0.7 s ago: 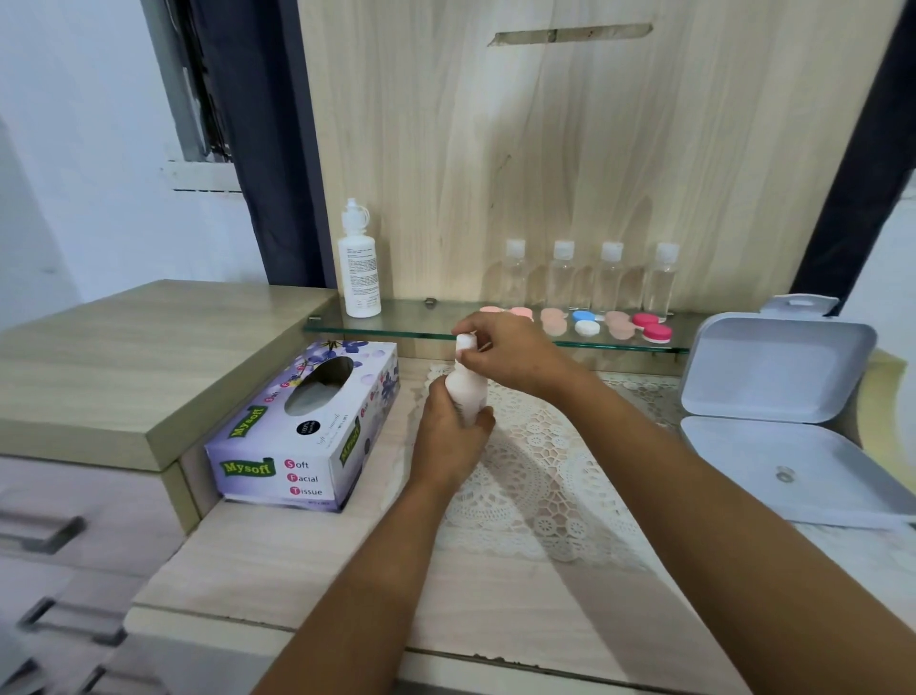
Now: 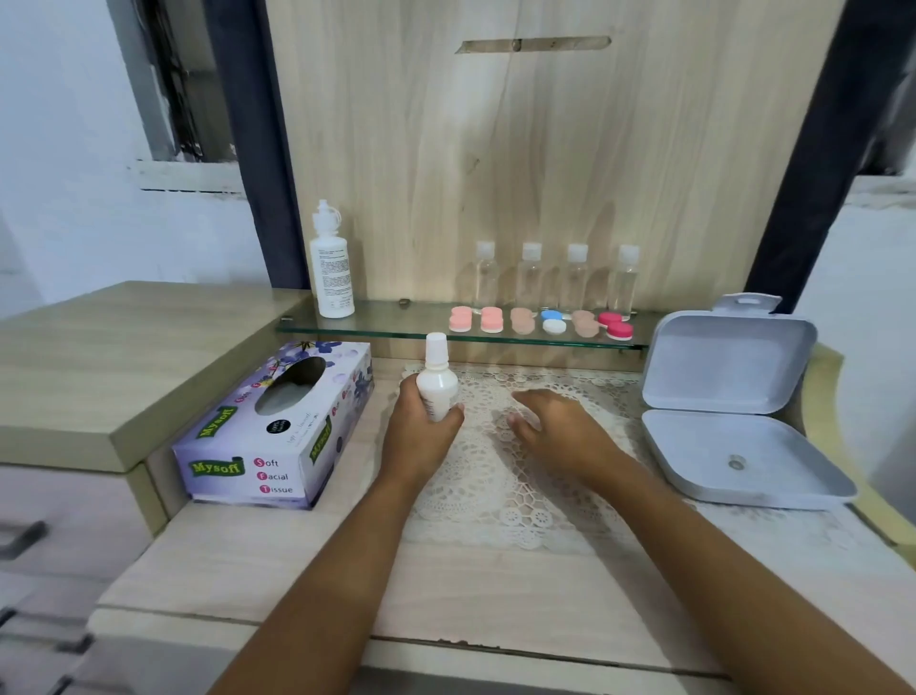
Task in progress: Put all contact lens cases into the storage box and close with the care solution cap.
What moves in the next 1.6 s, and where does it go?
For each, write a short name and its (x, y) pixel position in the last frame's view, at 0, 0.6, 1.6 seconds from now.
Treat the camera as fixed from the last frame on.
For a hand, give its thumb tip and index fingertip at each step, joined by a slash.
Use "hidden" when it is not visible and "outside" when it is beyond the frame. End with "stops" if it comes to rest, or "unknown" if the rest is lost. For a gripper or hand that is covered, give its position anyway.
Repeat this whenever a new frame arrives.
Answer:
small white solution bottle with cap: (437, 383) (421, 343) (407, 273)
left hand: (460, 401)/(432, 373) (448, 365)/(417, 341) (429, 285)/(399, 275)
right hand: (508, 411)/(511, 389) (525, 436)/(527, 429) (523, 434)/(521, 417)

